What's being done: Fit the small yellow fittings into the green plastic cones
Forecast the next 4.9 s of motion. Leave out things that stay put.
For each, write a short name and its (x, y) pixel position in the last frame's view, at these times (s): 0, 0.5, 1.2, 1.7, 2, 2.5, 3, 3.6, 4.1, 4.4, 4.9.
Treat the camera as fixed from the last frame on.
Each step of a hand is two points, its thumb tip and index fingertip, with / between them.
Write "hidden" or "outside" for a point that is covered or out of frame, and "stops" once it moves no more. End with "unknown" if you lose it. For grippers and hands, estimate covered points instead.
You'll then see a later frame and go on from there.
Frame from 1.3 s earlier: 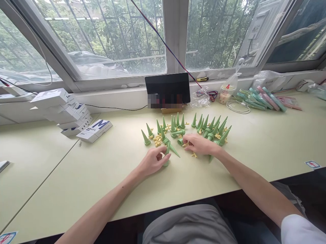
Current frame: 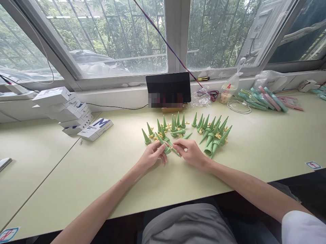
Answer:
left hand: (167, 145)/(170, 147) (169, 147)/(171, 150) (168, 147)/(170, 149) (169, 150)/(169, 152) (169, 151)/(169, 152) (169, 153)/(171, 154) (168, 148)/(168, 151) (168, 148)/(164, 155) (169, 150)/(169, 154) (169, 151)/(171, 154) (169, 149)/(169, 152)
right hand: (173, 146)/(172, 150) (173, 148)/(171, 150) (171, 151)/(172, 152) (172, 151)/(174, 155) (173, 150)/(176, 157) (173, 145)/(179, 155) (171, 149)/(170, 148) (170, 151)/(170, 152) (172, 149)/(178, 157) (172, 148)/(176, 158) (172, 147)/(174, 154)

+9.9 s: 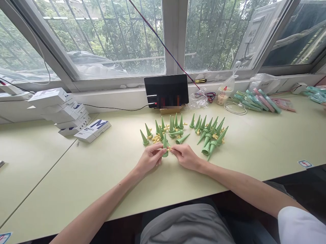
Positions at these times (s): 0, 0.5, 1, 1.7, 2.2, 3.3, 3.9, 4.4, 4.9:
green plastic cone: (165, 147) (165, 147) (166, 147) (168, 150) (165, 148) (167, 156) stops
small yellow fitting: (170, 149) (170, 149) (170, 148) (172, 154) (170, 151) (172, 159) stops
left hand: (167, 149)/(164, 156) (167, 150)/(165, 155) (168, 148)/(169, 150) (170, 150)/(166, 157) (168, 148)/(163, 156) (162, 144)/(156, 155) (158, 146)/(158, 143) (158, 146)/(160, 143) (161, 148)/(163, 145)
right hand: (171, 150)/(177, 156) (171, 150)/(176, 156) (170, 150)/(176, 156) (171, 155)/(179, 159) (175, 143)/(179, 151) (182, 144)/(189, 147) (180, 143)/(182, 146) (179, 145)/(182, 148) (178, 146)/(182, 149)

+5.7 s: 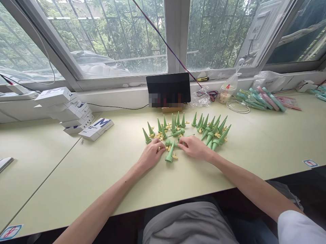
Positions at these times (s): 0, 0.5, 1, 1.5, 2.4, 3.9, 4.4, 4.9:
green plastic cone: (170, 154) (170, 154) (170, 154) (170, 154) (170, 158) (164, 145) stops
small yellow fitting: (175, 157) (175, 157) (175, 157) (175, 157) (175, 160) (170, 148) stops
small yellow fitting: (166, 148) (170, 147) (172, 147) stops
left hand: (165, 147)/(165, 151) (167, 147)/(166, 150) (169, 149)/(169, 153) (168, 148)/(168, 153) (169, 156)/(175, 154) (168, 147)/(166, 144) stops
right hand: (179, 145)/(183, 148) (174, 146)/(175, 146) (173, 149)/(173, 152) (173, 148)/(173, 151) (175, 144)/(175, 150) (175, 145)/(173, 146) (176, 147)/(174, 148) (175, 146)/(172, 146)

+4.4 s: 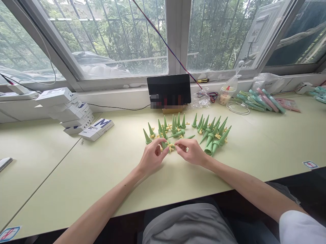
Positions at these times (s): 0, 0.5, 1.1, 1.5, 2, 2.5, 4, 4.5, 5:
left hand: (168, 147)/(167, 144) (169, 148)/(168, 145) (170, 150)/(169, 145) (170, 150)/(170, 146) (170, 151)/(170, 147) (169, 151)/(170, 146) (170, 150)/(170, 146) (170, 151)/(171, 147) (169, 152)/(173, 149)
right hand: (176, 148)/(174, 149) (175, 147)/(173, 147) (173, 148)/(173, 151) (173, 149)/(172, 150) (173, 147)/(176, 154) (173, 148)/(173, 152) (173, 149)/(172, 151) (172, 149)/(173, 153) (172, 147)/(177, 157)

